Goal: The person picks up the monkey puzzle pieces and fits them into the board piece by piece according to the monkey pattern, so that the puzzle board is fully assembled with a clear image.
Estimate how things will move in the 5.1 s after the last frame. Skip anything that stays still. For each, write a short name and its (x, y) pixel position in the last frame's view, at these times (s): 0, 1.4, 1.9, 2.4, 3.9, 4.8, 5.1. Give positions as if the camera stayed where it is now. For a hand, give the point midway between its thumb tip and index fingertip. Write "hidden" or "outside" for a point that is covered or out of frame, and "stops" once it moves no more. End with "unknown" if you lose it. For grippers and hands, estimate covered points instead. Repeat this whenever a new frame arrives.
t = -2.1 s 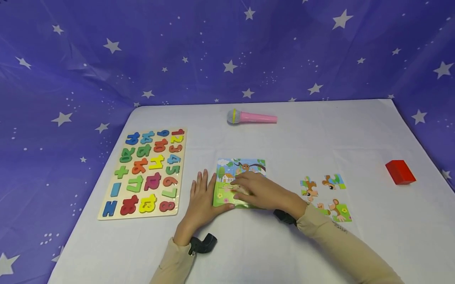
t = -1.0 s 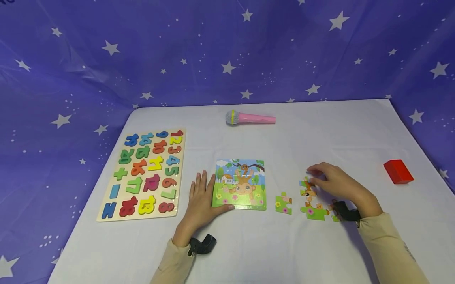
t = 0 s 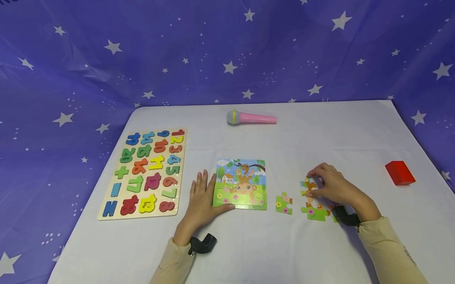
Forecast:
puzzle piece with monkey's eye and body: (309, 188) (304, 188) (296, 188) (261, 185) (241, 181) (238, 183) (240, 184)
right hand: (307, 188) (301, 190) (291, 190) (258, 181) (237, 177) (236, 203) (236, 202)

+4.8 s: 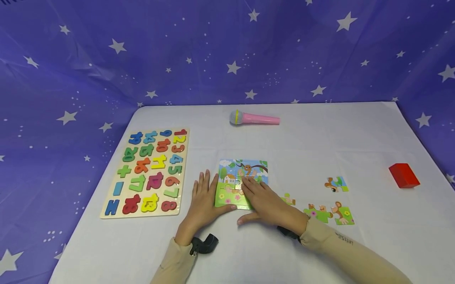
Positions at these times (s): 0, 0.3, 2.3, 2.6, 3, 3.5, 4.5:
right hand: (239, 203) (239, 203) (337, 177) (339, 180) (337, 184) (338, 183) (328, 185)

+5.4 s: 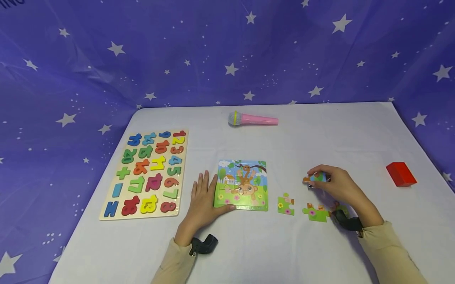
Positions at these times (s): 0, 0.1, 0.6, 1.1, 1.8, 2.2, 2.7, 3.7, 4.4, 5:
blue puzzle piece with monkey's eye: (315, 180) (308, 179) (259, 180) (254, 181) stops
right hand: (309, 180) (302, 179) (257, 181) (250, 181) (252, 181) (256, 191) (256, 199) (287, 202) (285, 204) (280, 204)

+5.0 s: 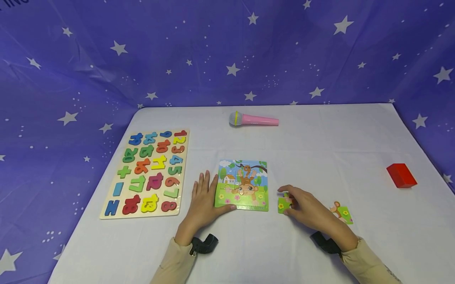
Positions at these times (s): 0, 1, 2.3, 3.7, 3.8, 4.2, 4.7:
green corner puzzle piece with flowers: (285, 204) (262, 191) (226, 194) stops
right hand: (281, 204) (259, 187) (223, 192) (229, 186) (231, 187) (230, 191) (225, 197)

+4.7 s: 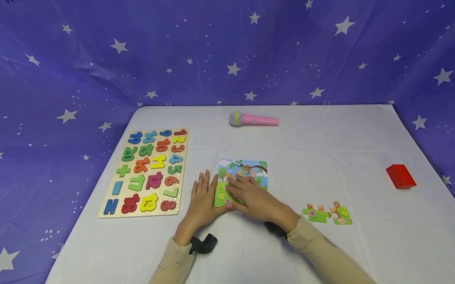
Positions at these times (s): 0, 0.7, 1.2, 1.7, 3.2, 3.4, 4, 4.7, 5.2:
green edge puzzle piece with pink flower: (316, 214) (316, 214) (316, 214) hidden (314, 214) (314, 213) (316, 212) (294, 202) (255, 190)

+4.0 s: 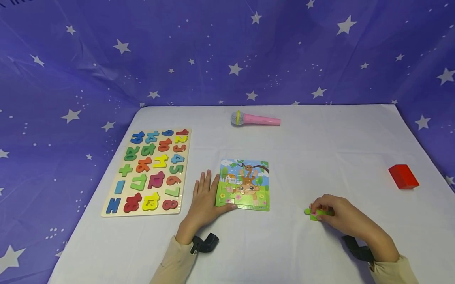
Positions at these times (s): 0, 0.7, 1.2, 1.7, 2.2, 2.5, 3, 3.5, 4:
green edge puzzle piece with pink flower: (317, 212) (296, 202) (256, 190) (242, 194) (240, 195) (240, 196) (239, 197) (238, 199) (242, 200)
right hand: (316, 218) (295, 204) (259, 190) (243, 193) (239, 193) (239, 195) (236, 198) (238, 196) (274, 192)

